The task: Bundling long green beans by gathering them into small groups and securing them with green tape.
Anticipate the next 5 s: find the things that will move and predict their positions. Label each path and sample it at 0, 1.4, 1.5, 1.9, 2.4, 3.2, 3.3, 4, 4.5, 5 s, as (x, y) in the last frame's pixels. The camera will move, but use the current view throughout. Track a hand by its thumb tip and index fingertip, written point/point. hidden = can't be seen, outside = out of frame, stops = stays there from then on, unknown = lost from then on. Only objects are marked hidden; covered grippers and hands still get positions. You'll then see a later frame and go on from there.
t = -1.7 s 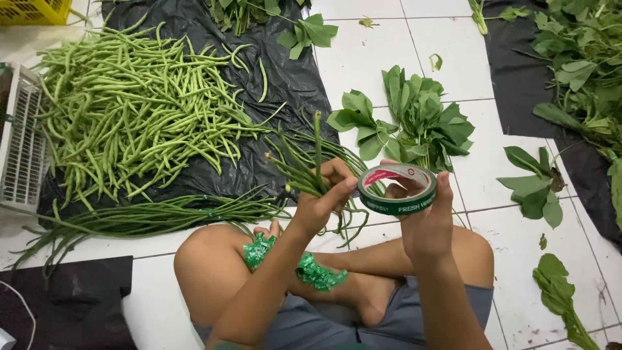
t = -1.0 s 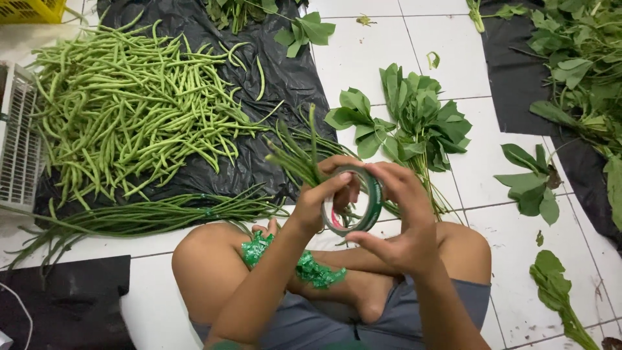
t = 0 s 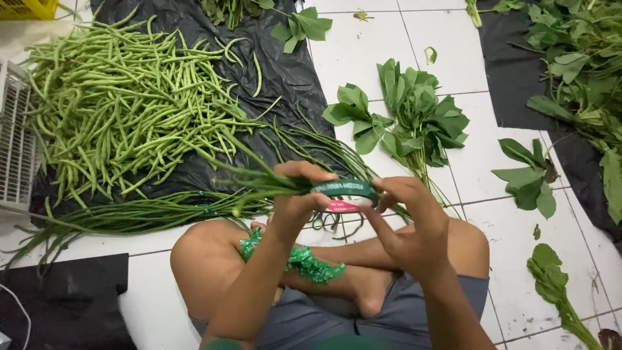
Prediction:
roll of green printed tape: (345, 194) (350, 198) (350, 201) (348, 209) (346, 209) (344, 217) (343, 216) (342, 211) (352, 223) (373, 219)
small bunch of long green beans: (290, 185) (313, 180) (314, 182) (310, 185) (308, 186) (305, 187) (304, 187) (304, 184) (322, 185) (304, 183)
left hand: (338, 204)/(332, 177) (336, 167)/(352, 179) (338, 172)/(355, 167) (337, 176)/(356, 174) (336, 176)/(352, 174) (337, 182)/(354, 182) (335, 183)/(353, 181) (333, 178)/(347, 175) (356, 190)/(362, 197) (326, 169)/(361, 175)
right hand: (361, 203)/(374, 179) (348, 241)/(381, 212) (344, 241)/(388, 204) (338, 251)/(378, 198) (336, 247)/(367, 219) (334, 255)/(363, 224) (335, 254)/(363, 233) (339, 248)/(354, 245) (349, 240)/(356, 210) (384, 197)/(383, 201)

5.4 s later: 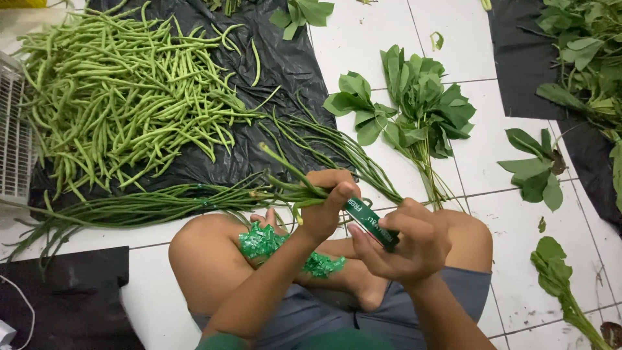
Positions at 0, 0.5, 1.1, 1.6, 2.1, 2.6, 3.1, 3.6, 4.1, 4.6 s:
roll of green printed tape: (370, 223) (370, 222) (372, 217) (373, 219) (375, 222) (374, 220) (373, 216) (376, 221) (381, 230) (384, 236)
left hand: (351, 179)/(358, 202) (356, 172)/(345, 206) (363, 173)/(346, 208) (367, 178)/(350, 209) (368, 178)/(353, 210) (368, 179)/(349, 208) (361, 173)/(341, 207) (367, 179)/(345, 210) (373, 187)/(348, 219) (378, 191)/(352, 219)
right hand: (358, 220)/(389, 219) (360, 218)/(355, 215) (357, 210)/(370, 217) (357, 212)/(366, 214) (365, 216)/(374, 227) (363, 213)/(383, 237) (360, 206)/(368, 216) (358, 211)/(368, 223) (362, 223)/(375, 241) (365, 228)/(392, 259)

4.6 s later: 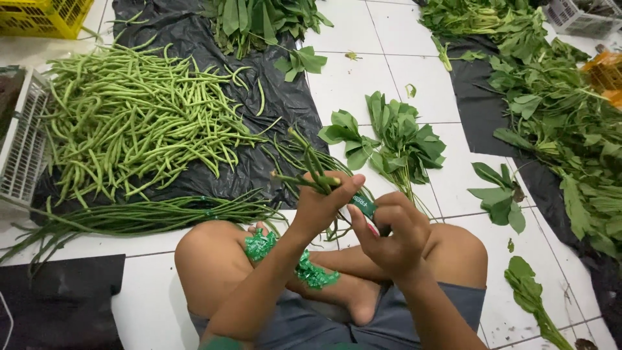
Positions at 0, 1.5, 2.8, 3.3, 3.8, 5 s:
roll of green printed tape: (367, 213) (347, 162) (340, 160) (340, 161) (340, 171) (342, 168)
small bunch of long green beans: (320, 183) (318, 168) (312, 173) (312, 175) (310, 174) (274, 151)
left hand: (361, 179)/(343, 205) (348, 161)/(334, 175) (344, 170)/(334, 173) (346, 171)/(335, 173) (336, 163)/(331, 176) (279, 133)/(289, 165)
right hand: (352, 204)/(374, 228) (361, 161)/(361, 162) (362, 154)/(369, 150) (356, 157)/(355, 156) (361, 169)/(367, 182) (369, 157)/(370, 164)

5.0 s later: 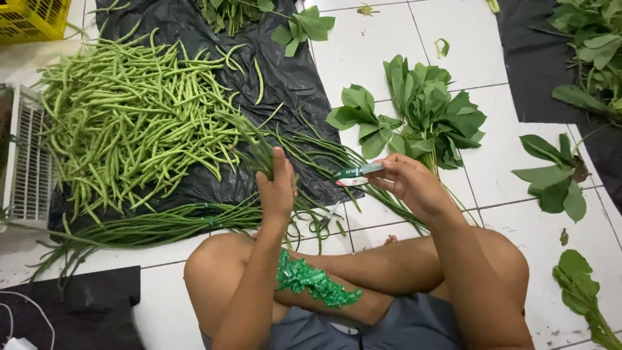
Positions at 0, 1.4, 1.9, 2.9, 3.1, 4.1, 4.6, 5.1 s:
roll of green printed tape: (356, 176) (359, 160) (360, 156) (355, 174) (349, 174) (344, 175) stops
small bunch of long green beans: (270, 170) (340, 192) (361, 198) (332, 177) stops
left hand: (274, 148)/(290, 184) (362, 194)/(350, 206) (368, 208)/(362, 213) (328, 168)/(339, 180) (331, 167)/(344, 181) (330, 171)/(329, 171) (331, 173)/(331, 176) (330, 178)/(327, 174)
right hand: (389, 162)/(390, 170) (377, 154)/(374, 161) (384, 153)/(377, 163) (370, 151)/(369, 162) (362, 154)/(360, 166) (358, 169)/(359, 177) (349, 171)/(352, 180) (344, 171)/(346, 179)

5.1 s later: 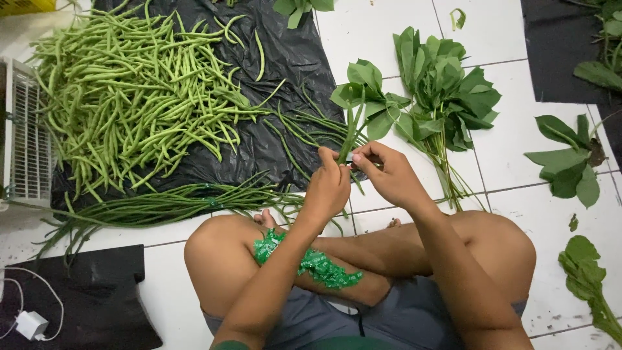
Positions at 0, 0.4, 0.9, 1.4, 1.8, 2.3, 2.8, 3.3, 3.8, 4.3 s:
roll of green printed tape: (355, 163) (356, 162) (357, 161) (358, 160) (362, 159) (359, 156) (360, 157) (366, 154) (357, 164) (349, 140)
small bunch of long green beans: (343, 158) (349, 158) (351, 155) (345, 157) (345, 155) (344, 154) (341, 150) (346, 149) (356, 147) (372, 145)
left hand: (340, 164)/(337, 158) (351, 165)/(344, 161) (342, 153)/(345, 163) (335, 147)/(340, 165) (331, 149)/(334, 143) (334, 149)/(344, 154) (338, 142)/(344, 153) (338, 145)/(345, 152) (349, 155)/(356, 152) (349, 156)/(357, 131)
right hand: (357, 158)/(359, 166) (351, 156)/(351, 162) (360, 150)/(352, 150) (358, 151)/(361, 151) (356, 152)/(367, 145) (351, 162)/(354, 148) (351, 159)/(350, 143) (350, 156)/(360, 151) (353, 152)/(357, 147) (370, 146)/(371, 142)

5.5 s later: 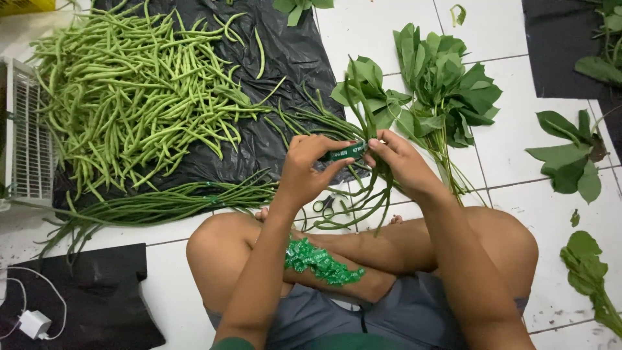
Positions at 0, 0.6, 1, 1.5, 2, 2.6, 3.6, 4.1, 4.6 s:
roll of green printed tape: (341, 153) (338, 150) (337, 159) (378, 138) (360, 152) (373, 140) (337, 136) (344, 138) (344, 132)
small bunch of long green beans: (374, 146) (368, 146) (356, 151) (363, 146) (351, 161) (340, 154) (310, 146) stops
black-handled scissors: (328, 203) (328, 203) (328, 203) hidden hidden hidden (333, 192) (339, 178) (343, 163)
left hand: (351, 160)/(352, 142) (348, 156)/(346, 141) (348, 156)/(351, 146) (339, 145)/(342, 144) (339, 151)/(351, 147) (338, 145)/(348, 149) (311, 137)/(315, 137) (310, 133)/(321, 140) (308, 134)/(317, 142)
right hand: (368, 138)/(367, 146) (368, 136)/(362, 143) (352, 164)/(343, 142) (365, 128)/(356, 133) (367, 136)/(360, 142) (369, 133)/(361, 143) (334, 182)/(340, 177) (347, 168)/(337, 153) (355, 177)/(353, 168)

